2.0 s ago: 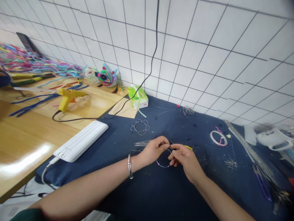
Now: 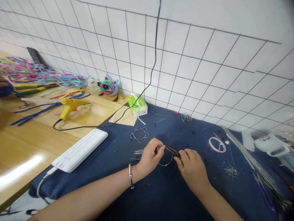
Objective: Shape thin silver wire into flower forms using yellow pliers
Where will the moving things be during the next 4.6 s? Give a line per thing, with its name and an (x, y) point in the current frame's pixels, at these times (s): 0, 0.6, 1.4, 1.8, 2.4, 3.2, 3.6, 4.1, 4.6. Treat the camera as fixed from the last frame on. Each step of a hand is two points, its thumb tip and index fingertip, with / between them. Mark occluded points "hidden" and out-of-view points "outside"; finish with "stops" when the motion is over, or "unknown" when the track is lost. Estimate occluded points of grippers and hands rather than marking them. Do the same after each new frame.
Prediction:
yellow-handled pliers: (178, 154) (178, 155) (179, 156) (179, 155) (179, 156) (178, 158) (175, 160) (180, 158) (181, 156)
left hand: (163, 146)/(162, 151) (163, 146)/(163, 151) (165, 146)/(165, 151) (164, 147)/(163, 151) (165, 149)/(163, 153) (163, 153)/(163, 154) (162, 153)/(163, 155) (162, 145)/(161, 150) (165, 150)/(164, 153)
right hand: (178, 158)/(180, 153) (178, 159)/(179, 153) (180, 160)/(180, 154) (180, 160)/(181, 153) (179, 161)/(180, 154) (176, 160)/(175, 165) (176, 160)/(173, 169) (180, 161)/(180, 158) (185, 160)/(182, 153)

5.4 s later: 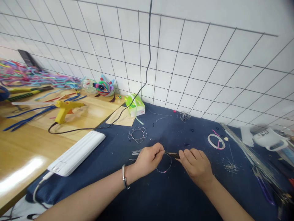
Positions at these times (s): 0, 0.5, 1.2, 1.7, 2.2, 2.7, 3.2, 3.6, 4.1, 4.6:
thin silver wire ring: (164, 163) (164, 161) (164, 161) (164, 160) (164, 158) (165, 161) (168, 167) (167, 163) stops
left hand: (163, 151)/(162, 155) (163, 149)/(164, 153) (161, 148)/(163, 154) (160, 152)/(162, 154) (161, 151)/(163, 152) (164, 150)/(166, 153) (168, 154)/(169, 157) (168, 153)/(169, 154) (165, 150)/(166, 153) (163, 153)/(165, 153)
right hand: (181, 159)/(179, 152) (179, 159)/(179, 151) (179, 158)/(178, 149) (177, 158)/(179, 155) (179, 159)/(180, 159) (179, 155)/(178, 152) (176, 158)/(172, 159) (174, 158)/(171, 160) (170, 163)/(167, 169) (167, 166)/(166, 172)

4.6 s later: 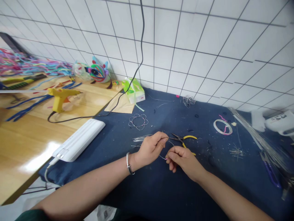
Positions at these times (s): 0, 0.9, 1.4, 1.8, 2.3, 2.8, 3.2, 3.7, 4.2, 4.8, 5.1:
thin silver wire ring: (167, 150) (166, 149) (166, 150) (166, 149) (172, 143) (173, 141) (174, 140) (175, 142) (170, 138) (175, 144) (174, 145)
left hand: (165, 140)/(167, 140) (164, 140)/(167, 139) (163, 141)/(167, 139) (164, 139)/(167, 138) (168, 145)/(173, 134) (168, 148)/(175, 149) (168, 147)/(176, 150) (171, 153)/(177, 152) (167, 146)/(174, 147) (170, 145)/(175, 142) (169, 144)/(175, 143)
right hand: (169, 153)/(168, 159) (170, 153)/(168, 157) (168, 154)/(166, 159) (168, 156)/(166, 159) (172, 152)/(173, 153) (177, 150)/(176, 151) (180, 146)/(178, 149) (180, 147)/(175, 149) (182, 145)/(176, 144) stops

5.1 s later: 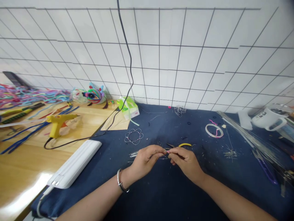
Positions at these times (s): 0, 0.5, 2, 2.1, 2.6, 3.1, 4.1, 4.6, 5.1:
thin silver wire ring: (166, 154) (166, 155) (164, 157) (164, 157) (165, 159) (164, 159) (164, 161) stops
left hand: (161, 154)/(166, 152) (161, 154)/(166, 153) (160, 155)/(165, 155) (161, 155)/(164, 156) (162, 158)/(165, 158) (162, 157)/(163, 160) (162, 156)/(165, 157) stops
right hand: (172, 155)/(168, 153) (170, 157)/(166, 155) (169, 160)/(166, 160) (170, 160)/(166, 159) (169, 159)/(167, 159) (169, 160)/(166, 159) (168, 160)/(167, 163) stops

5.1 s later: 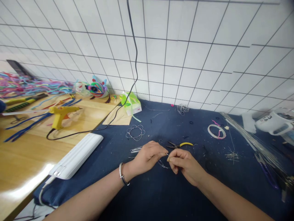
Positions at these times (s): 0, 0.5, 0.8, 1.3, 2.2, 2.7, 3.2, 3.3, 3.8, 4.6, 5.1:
left hand: (164, 155)/(168, 154) (162, 156)/(168, 157) (164, 156)/(167, 157) (162, 158)/(164, 162) (164, 157)/(164, 159) (163, 158)/(164, 162) (163, 158)/(166, 160) (163, 158)/(167, 160) (164, 159)/(170, 159) (163, 161)/(170, 162) (162, 156)/(166, 158)

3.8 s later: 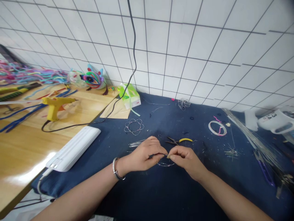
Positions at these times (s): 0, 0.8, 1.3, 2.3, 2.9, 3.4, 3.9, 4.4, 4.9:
thin silver wire ring: (166, 160) (166, 162) (166, 160) (158, 146) (162, 151) (163, 154) (165, 154) (165, 155) (167, 154)
yellow-handled pliers: (179, 142) (179, 142) (179, 142) (185, 144) (174, 159) (175, 162) (176, 163) (176, 162) (178, 162)
left hand: (163, 156)/(168, 156) (162, 158)/(168, 159) (161, 153)/(165, 155) (152, 143)/(156, 142) (154, 148)/(158, 147) (154, 150)/(159, 148) (156, 149)/(160, 151) (157, 150)/(161, 152) (159, 150)/(163, 151)
right hand: (171, 156)/(170, 160) (172, 158)/(171, 162) (172, 152)/(168, 153) (182, 148)/(184, 142) (171, 165)/(173, 155) (172, 167)/(174, 157) (172, 169)/(176, 158) (176, 166)/(174, 164) (175, 167)/(178, 156)

